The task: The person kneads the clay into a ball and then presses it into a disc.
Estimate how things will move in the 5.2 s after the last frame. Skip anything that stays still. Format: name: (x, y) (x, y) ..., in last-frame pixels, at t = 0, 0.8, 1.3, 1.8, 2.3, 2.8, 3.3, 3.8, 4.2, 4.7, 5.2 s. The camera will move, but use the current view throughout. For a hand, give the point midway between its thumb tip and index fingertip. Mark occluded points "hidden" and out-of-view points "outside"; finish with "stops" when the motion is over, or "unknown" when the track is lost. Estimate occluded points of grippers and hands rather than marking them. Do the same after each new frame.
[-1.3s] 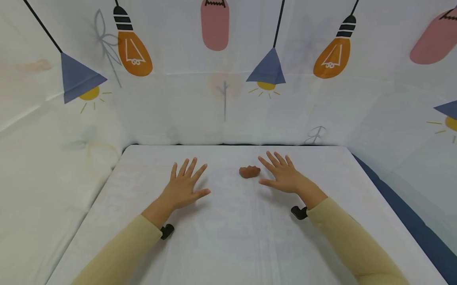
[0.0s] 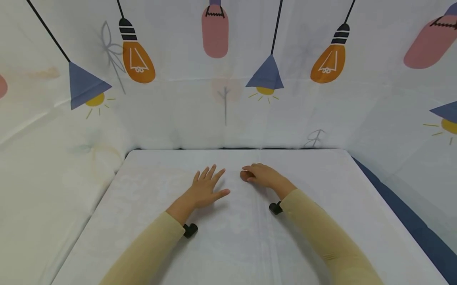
brown clay lump: (247, 175) (243, 161) (241, 160) (232, 169) (227, 174) (229, 178) (229, 178) (232, 179) (236, 180) (242, 181) (237, 182)
right hand: (246, 176) (241, 162) (239, 160) (230, 169) (223, 175) (240, 149) (233, 150) (236, 154) (243, 151) (251, 145) (239, 154)

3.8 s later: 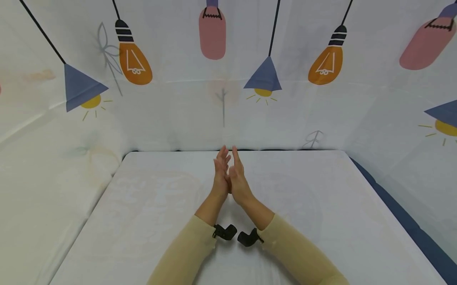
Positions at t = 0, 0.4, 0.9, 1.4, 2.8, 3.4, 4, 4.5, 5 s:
brown clay lump: (229, 181) (233, 183) (240, 184) (235, 184) (240, 181) (241, 179) (237, 178) (237, 178) (243, 179)
left hand: (220, 152) (227, 154) (234, 160) (227, 154) (234, 156) (236, 159) (230, 155) (228, 153) (237, 158)
right hand: (233, 156) (241, 153) (248, 147) (237, 156) (245, 148) (245, 145) (237, 152) (244, 148) (252, 142)

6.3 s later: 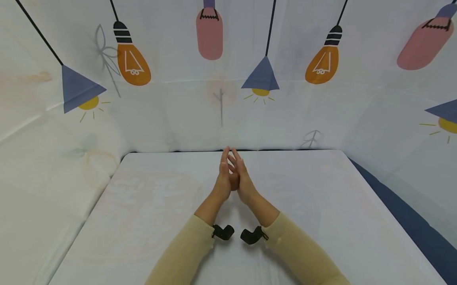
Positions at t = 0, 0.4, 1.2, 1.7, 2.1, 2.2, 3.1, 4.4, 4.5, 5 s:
brown clay lump: (234, 181) (237, 180) (238, 177) (235, 180) (234, 181) (233, 180) (242, 180) (238, 179) (239, 179) (244, 178)
left hand: (226, 154) (230, 160) (230, 161) (229, 157) (225, 152) (223, 151) (236, 159) (232, 154) (233, 154) (239, 160)
right hand: (238, 152) (244, 146) (241, 143) (235, 151) (234, 153) (234, 154) (247, 144) (242, 148) (244, 147) (249, 143)

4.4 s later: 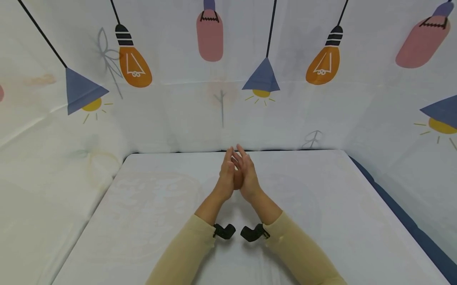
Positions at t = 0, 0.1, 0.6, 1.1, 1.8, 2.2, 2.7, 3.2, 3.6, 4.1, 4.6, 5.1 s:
left hand: (232, 155) (233, 155) (239, 161) (234, 158) (226, 153) (233, 157) (239, 162) (234, 162) (228, 160) (224, 158) (235, 164) (237, 165)
right hand: (242, 149) (244, 148) (249, 144) (242, 151) (233, 158) (242, 152) (246, 147) (242, 150) (233, 157) (234, 158) (243, 149) (246, 147)

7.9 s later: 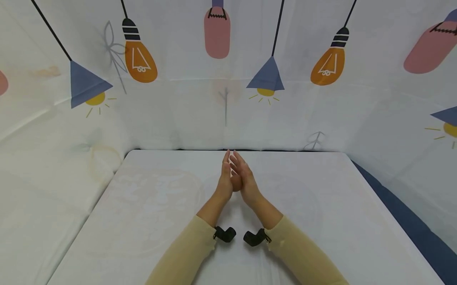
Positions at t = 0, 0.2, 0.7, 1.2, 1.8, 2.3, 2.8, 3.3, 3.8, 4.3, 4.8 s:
brown clay lump: (236, 183) (235, 181) (243, 182) (244, 181) (237, 181) (242, 179) (245, 180) (238, 180) (237, 182) (241, 183) (242, 181)
left hand: (228, 155) (228, 157) (239, 162) (237, 161) (233, 157) (238, 161) (241, 163) (230, 157) (228, 157) (239, 162) (238, 162)
right hand: (239, 157) (243, 153) (249, 147) (247, 151) (240, 155) (253, 147) (251, 147) (237, 156) (240, 157) (248, 149) (245, 149)

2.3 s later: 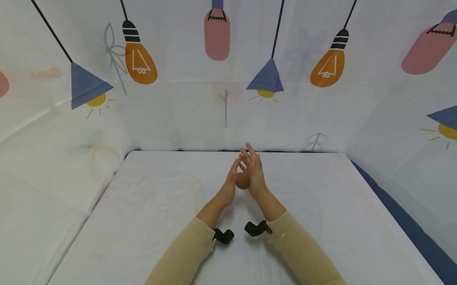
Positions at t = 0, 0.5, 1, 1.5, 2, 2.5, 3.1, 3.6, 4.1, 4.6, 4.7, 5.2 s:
left hand: (238, 162) (241, 165) (229, 158) (228, 158) (239, 163) (237, 163) (230, 157) (232, 159) (238, 164) (236, 163) (233, 161) unknown
right hand: (253, 148) (251, 148) (237, 157) (240, 158) (248, 150) (245, 150) (235, 158) (241, 153) (249, 148) (241, 153) (238, 155) (231, 159)

